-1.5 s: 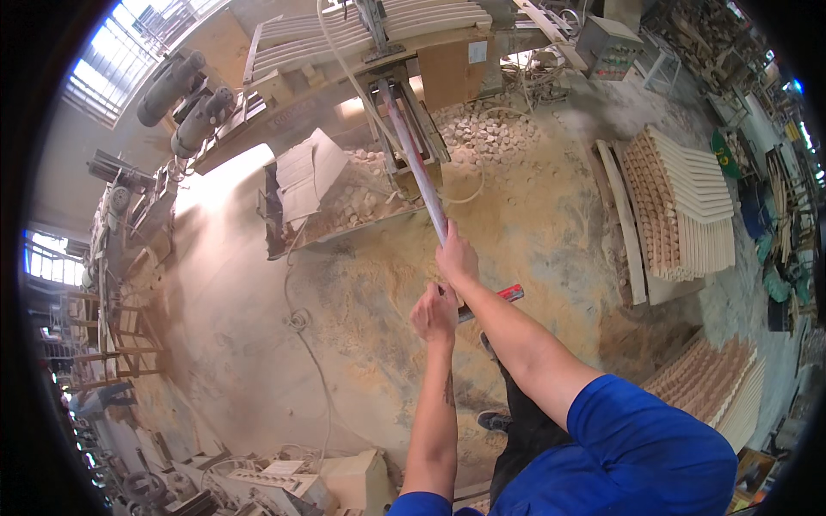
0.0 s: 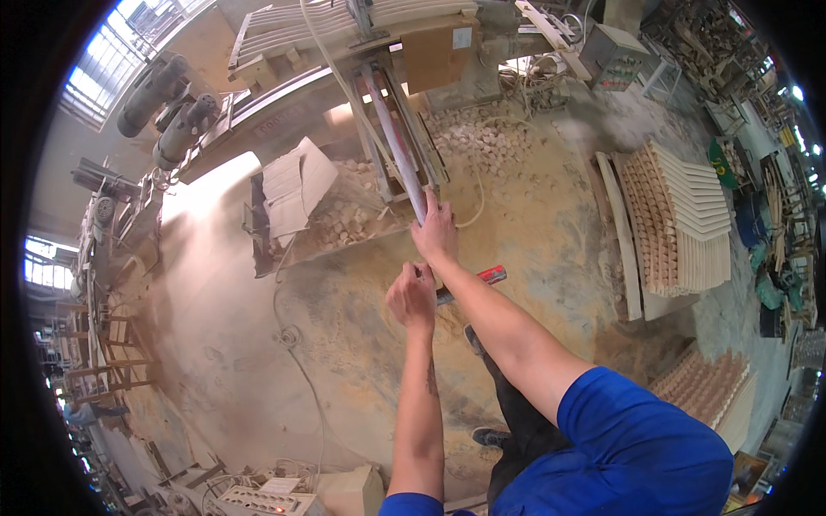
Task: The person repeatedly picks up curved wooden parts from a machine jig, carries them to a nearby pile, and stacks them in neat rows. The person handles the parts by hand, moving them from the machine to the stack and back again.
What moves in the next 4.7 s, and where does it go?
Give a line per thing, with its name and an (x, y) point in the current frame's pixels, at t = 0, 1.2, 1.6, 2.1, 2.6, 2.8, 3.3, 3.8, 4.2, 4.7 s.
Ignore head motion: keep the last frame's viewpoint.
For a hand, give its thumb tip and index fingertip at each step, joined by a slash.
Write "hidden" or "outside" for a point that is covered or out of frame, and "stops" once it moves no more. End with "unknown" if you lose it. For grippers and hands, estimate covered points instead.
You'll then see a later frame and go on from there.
sliding wooden jig carriage with clamp and T-handle: (359, 36) (354, 26) (348, 25) (349, 13) (367, 14) (351, 28) (357, 79) (380, 119) (388, 117) (347, 113)
silver pen: hidden hidden hidden hidden hidden hidden hidden hidden (374, 3) (220, 70)
left hand: (419, 264)/(417, 274) (405, 226)/(404, 237) (398, 214)/(396, 226) (390, 191)/(383, 204) (420, 262)/(414, 273) (443, 339)/(435, 341) (320, 294)/(315, 276) outside outside (219, 74)/(223, 71)
right hand: (415, 223)/(429, 185) (401, 186)/(408, 157) (393, 174)/(402, 150) (384, 146)/(396, 124) (413, 215)/(423, 186) (435, 277)/(448, 249) (488, 385)/(506, 369) (503, 434)/(515, 428) (483, 313)/(490, 318) (455, 313)/(465, 319)

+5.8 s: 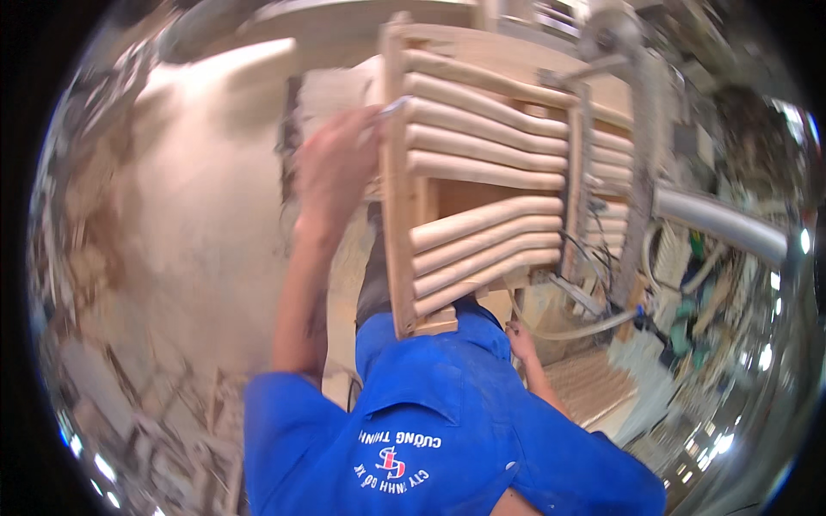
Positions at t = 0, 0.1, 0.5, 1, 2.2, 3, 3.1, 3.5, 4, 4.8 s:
silver pen: (392, 108) (372, 102) (456, 105) (330, 135) (377, 94) (387, 142) (387, 149) (386, 184) (651, 269) hidden
left hand: (373, 126)/(370, 110) (355, 126)/(356, 115) (437, 132)/(441, 147) (329, 169)/(340, 172) (371, 111)/(367, 99) (376, 157)/(376, 143) (379, 165)/(376, 154) (380, 204)/(374, 197) (627, 267)/(639, 250) (638, 86)/(629, 81)
right hand: (508, 324)/(508, 320) (532, 327)/(531, 325) (704, 345)/(704, 316) (692, 335)/(666, 341) (692, 314)/(675, 308) (700, 313)/(681, 309) (701, 313)/(681, 309) (702, 316)/(684, 309) (694, 354)/(690, 336) (678, 355)/(674, 343)

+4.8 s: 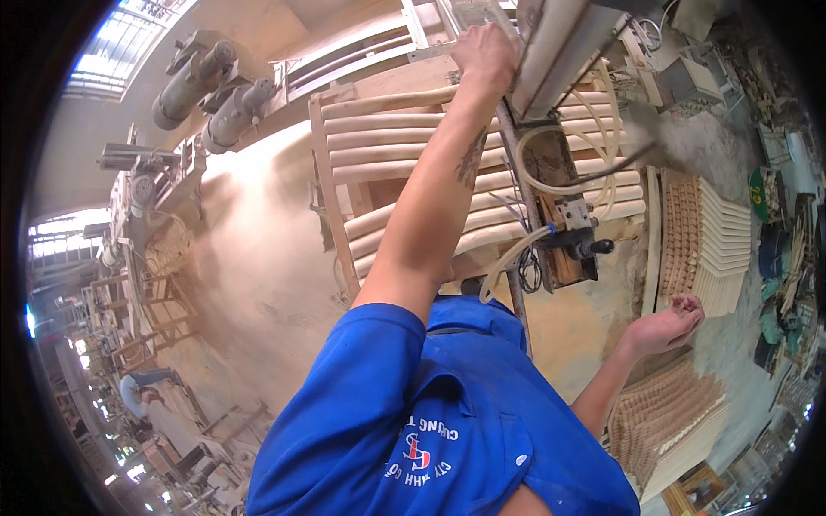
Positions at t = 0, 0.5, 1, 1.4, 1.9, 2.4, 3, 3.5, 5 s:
bundle of four curved wooden parts: (413, 144) (413, 144) (413, 144) (413, 144) (413, 144) (413, 144) (430, 145) (435, 145) (286, 308)
flat dark grey pad: hidden hidden hidden (550, 187) (471, 185) (512, 47) (506, 52) (506, 52) hidden
left hand: (496, 35)/(492, 37) (432, 171)/(442, 115) (435, 138)/(432, 110) (434, 138)/(433, 111) (428, 141)/(428, 117) (482, 45)/(508, 17) (406, 127)/(397, 121) (414, 139)/(395, 133) (269, 396)/(246, 338)
right hand: (699, 316)/(692, 301) (465, 317)/(466, 306) (510, 167)/(527, 166) (527, 173)/(547, 166) (457, 178)/(485, 159) (444, 171)/(447, 162) (436, 184)/(426, 184) (437, 142)/(439, 160) (296, 351)/(287, 339)

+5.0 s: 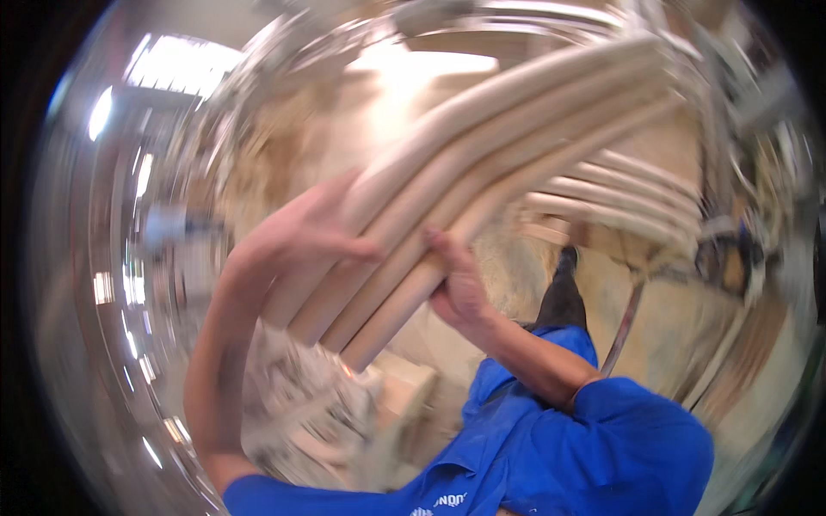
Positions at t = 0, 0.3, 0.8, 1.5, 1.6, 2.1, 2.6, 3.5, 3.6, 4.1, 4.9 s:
bundle of four curved wooden parts: (458, 174) (296, 401) outside outside outside outside outside outside outside outside outside
left hand: (384, 258)/(383, 185) (317, 443)/(274, 389) outside outside outside outside outside outside outside outside outside
right hand: (434, 230)/(423, 216) (339, 347)/(330, 337) outside outside outside outside outside outside outside outside outside

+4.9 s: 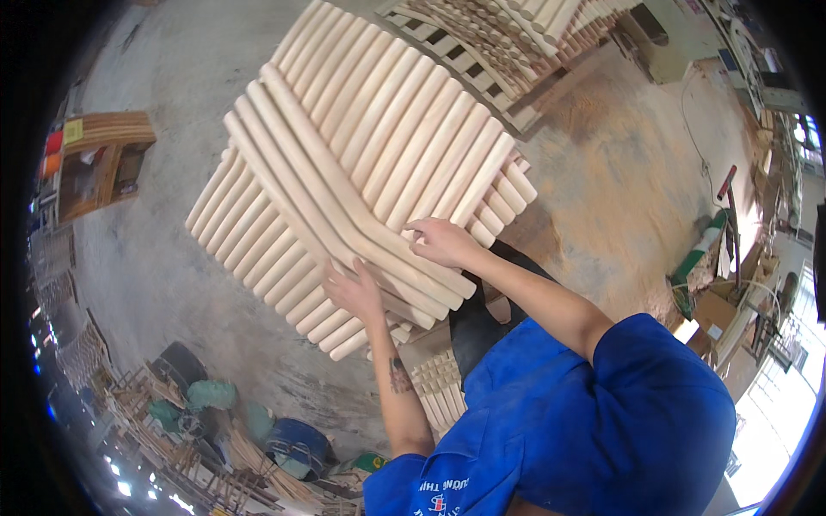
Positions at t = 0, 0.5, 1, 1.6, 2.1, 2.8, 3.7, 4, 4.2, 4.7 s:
bundle of four curved wooden parts: (329, 217) (313, 207) (311, 205) (316, 202) (315, 197) (314, 192) (309, 196) stops
left hand: (358, 258)/(325, 258) (351, 195)/(318, 188) (348, 199)/(320, 189) (347, 197)/(320, 189) (347, 201)/(321, 190) (346, 202)/(320, 191) (350, 210)/(323, 199) (353, 209)/(326, 197) stops
right hand: (413, 248)/(409, 227) (509, 157)/(489, 120) (517, 160)/(477, 132) (514, 159)/(478, 133) (478, 113)/(445, 83) (516, 154)/(482, 130) (469, 102)/(441, 87) (432, 67)/(400, 56) (434, 68)/(403, 58) (429, 63)/(404, 59)

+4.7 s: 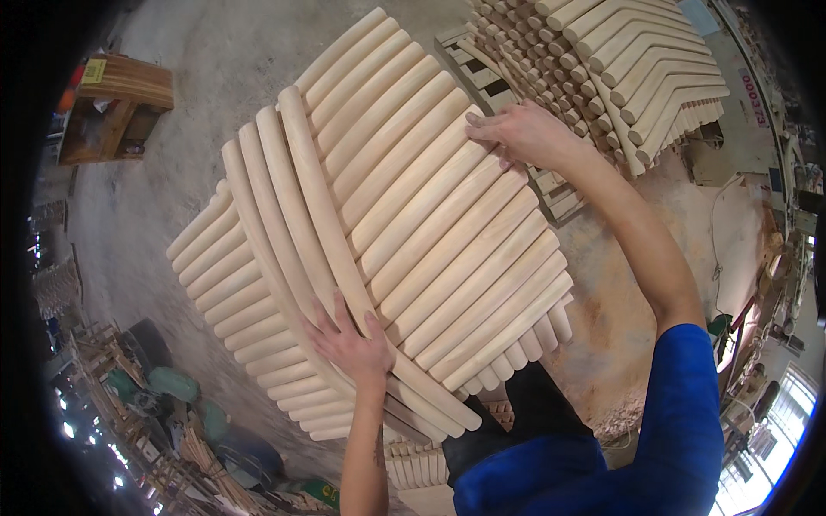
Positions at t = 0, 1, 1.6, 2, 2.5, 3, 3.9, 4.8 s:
bundle of four curved wooden parts: (310, 271) (306, 269) (308, 270) (309, 273) (306, 275) (314, 268) (314, 299) (314, 299)
left hand: (367, 314)/(337, 290) (367, 318)/(336, 294) (369, 313)/(337, 291) (371, 314)/(339, 291) (369, 316)/(337, 295) (374, 312)/(342, 288) (216, 188)/(215, 190) (221, 203)/(209, 193)
right hand: (501, 147)/(470, 131) (443, 93)/(422, 89) (452, 103)/(439, 91) (462, 111)/(439, 93) (448, 104)/(421, 91) (448, 104)/(434, 89) (286, 70)/(303, 66) (274, 99)/(283, 90)

